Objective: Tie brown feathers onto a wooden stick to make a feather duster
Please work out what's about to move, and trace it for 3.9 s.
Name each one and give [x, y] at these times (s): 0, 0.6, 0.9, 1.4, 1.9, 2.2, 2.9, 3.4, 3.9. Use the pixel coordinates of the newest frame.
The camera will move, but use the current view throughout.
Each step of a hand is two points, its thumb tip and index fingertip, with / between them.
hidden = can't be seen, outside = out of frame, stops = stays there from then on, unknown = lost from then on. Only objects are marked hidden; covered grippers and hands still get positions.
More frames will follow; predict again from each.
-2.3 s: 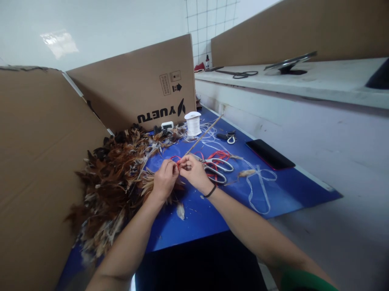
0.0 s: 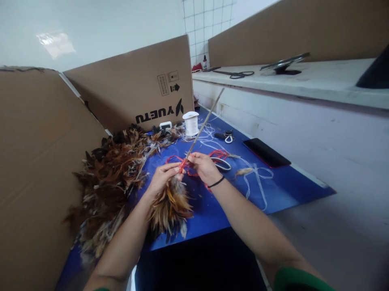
feather duster with red binding: [182, 167] [186, 176] [192, 184] [183, 173] [178, 169] [178, 170] [182, 171] [182, 169] [180, 168]
left hand: [180, 169]/[182, 164] [186, 176]/[184, 175] [193, 183]/[191, 184] [183, 171]/[181, 168] [179, 166]/[176, 165] [179, 166]/[177, 166] [182, 170]/[180, 171] [182, 170]/[179, 171] [180, 168]/[178, 169]
right hand: [187, 158]/[189, 159] [185, 159]/[187, 160] [185, 166]/[185, 166] [183, 162]/[185, 162] [180, 168]/[182, 170] [181, 163]/[181, 164] [181, 161]/[189, 165] [181, 162]/[185, 166] [183, 170]/[185, 170]

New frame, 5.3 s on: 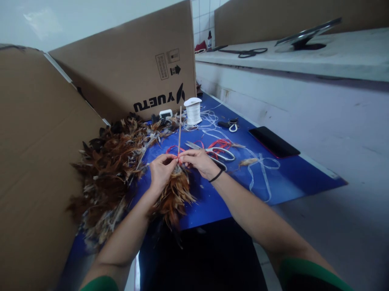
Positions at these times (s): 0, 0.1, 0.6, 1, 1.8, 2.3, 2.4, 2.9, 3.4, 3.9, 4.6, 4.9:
feather duster with red binding: [178, 160] [178, 160] [179, 161] [178, 162] [180, 162] [177, 157] [177, 157] [176, 157] [179, 161] [182, 163] [173, 158] [162, 135]
left hand: [177, 159]/[176, 158] [177, 159]/[176, 158] [178, 161]/[178, 158] [177, 161]/[173, 158] [183, 163]/[184, 166] [181, 160]/[182, 158] [180, 160]/[181, 157] [179, 159]/[180, 155] [180, 163]/[184, 161] [184, 165]/[185, 165] [170, 156]/[176, 160] [167, 154]/[170, 150]
right hand: [180, 159]/[178, 158] [180, 159]/[178, 158] [180, 161]/[179, 158] [180, 163]/[179, 160] [182, 160]/[182, 160] [183, 158]/[181, 158] [182, 157]/[182, 158] [183, 157]/[181, 158] [182, 159]/[180, 160] [185, 152]/[180, 152] [191, 145]/[186, 145] [188, 140]/[186, 142]

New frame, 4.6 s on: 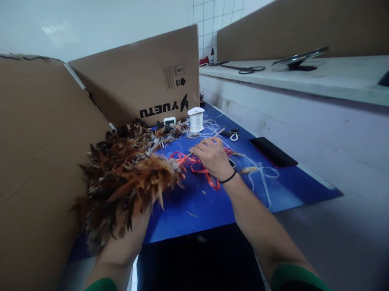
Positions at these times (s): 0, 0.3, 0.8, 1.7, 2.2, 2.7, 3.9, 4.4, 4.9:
feather duster with red binding: [177, 163] [168, 141] [167, 110] [140, 108] [140, 110] [151, 106] [160, 117] stops
left hand: [175, 161]/[180, 165] [172, 159]/[174, 156] [187, 164]/[193, 160] [176, 150]/[173, 151] [177, 121]/[171, 125] [182, 103]/[180, 105] [181, 109]/[183, 111] unknown
right hand: [195, 152]/[190, 151] [193, 147]/[191, 148] [174, 131]/[172, 134] [190, 150]/[188, 153] [188, 155]/[185, 158] [183, 166]/[180, 168] [184, 175]/[183, 177] stops

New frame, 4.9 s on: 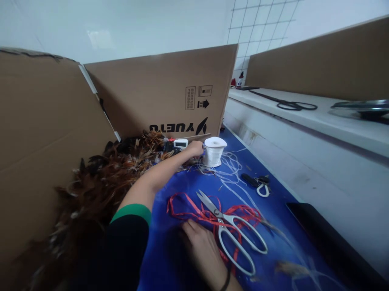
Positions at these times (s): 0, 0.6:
left hand: [204, 151]/[204, 153] [134, 246]/[151, 239]
right hand: [184, 233]/[180, 233] [181, 240]/[171, 233]

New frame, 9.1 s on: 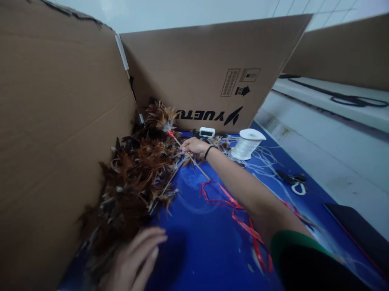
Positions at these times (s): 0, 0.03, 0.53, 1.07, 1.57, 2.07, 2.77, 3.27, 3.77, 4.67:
feather duster with red binding: [171, 133] [171, 133] [186, 137] [192, 139] [188, 136] [174, 122] [154, 123] [157, 125] [160, 127] [163, 123]
feather duster with white binding: hidden hidden [150, 158] [154, 147] [148, 125] [146, 117] [145, 124] [149, 130] [152, 127] [156, 123]
bare wooden stick: [167, 186] [167, 186] [167, 186] [167, 186] [167, 186] [167, 186] [167, 186] [167, 186] [167, 186] [175, 229]
left hand: [155, 246]/[169, 236] [157, 232]/[169, 223] [158, 172]/[159, 171] [152, 155]/[152, 160] [155, 149]/[152, 151] [160, 147]/[157, 143] [154, 146]/[155, 143] [160, 149]/[162, 147] [161, 144]/[163, 135] [185, 183]/[186, 181]
right hand: [181, 151]/[182, 150] [182, 151]/[183, 151] [198, 160]/[198, 158] [204, 162]/[202, 161] [198, 162]/[196, 160] [179, 149]/[178, 148] [159, 143]/[157, 142] unknown

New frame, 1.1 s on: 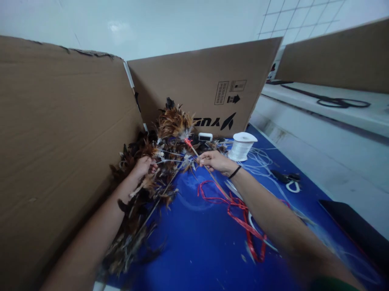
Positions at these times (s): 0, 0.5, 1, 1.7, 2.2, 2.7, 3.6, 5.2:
feather duster with red binding: [187, 142] [183, 140] [172, 129] [156, 131] [158, 132] [161, 133] [163, 131] [174, 150]
feather duster with white binding: [156, 151] [150, 132] [149, 126] [148, 132] [152, 137] [154, 134] [157, 130] [165, 153]
bare wooden stick: [159, 200] [159, 200] [159, 200] [159, 200] [159, 200] [159, 200] [172, 218] [109, 234]
left hand: [154, 158]/[154, 162] [157, 152]/[154, 154] [161, 151]/[158, 148] [157, 151]/[157, 148] [162, 154]/[164, 152] [163, 149]/[164, 140] [184, 182]/[185, 180] [155, 176]/[155, 172]
right hand: [199, 163]/[198, 162] [194, 163]/[192, 161] [177, 152]/[176, 151] [161, 148]/[159, 147] unknown

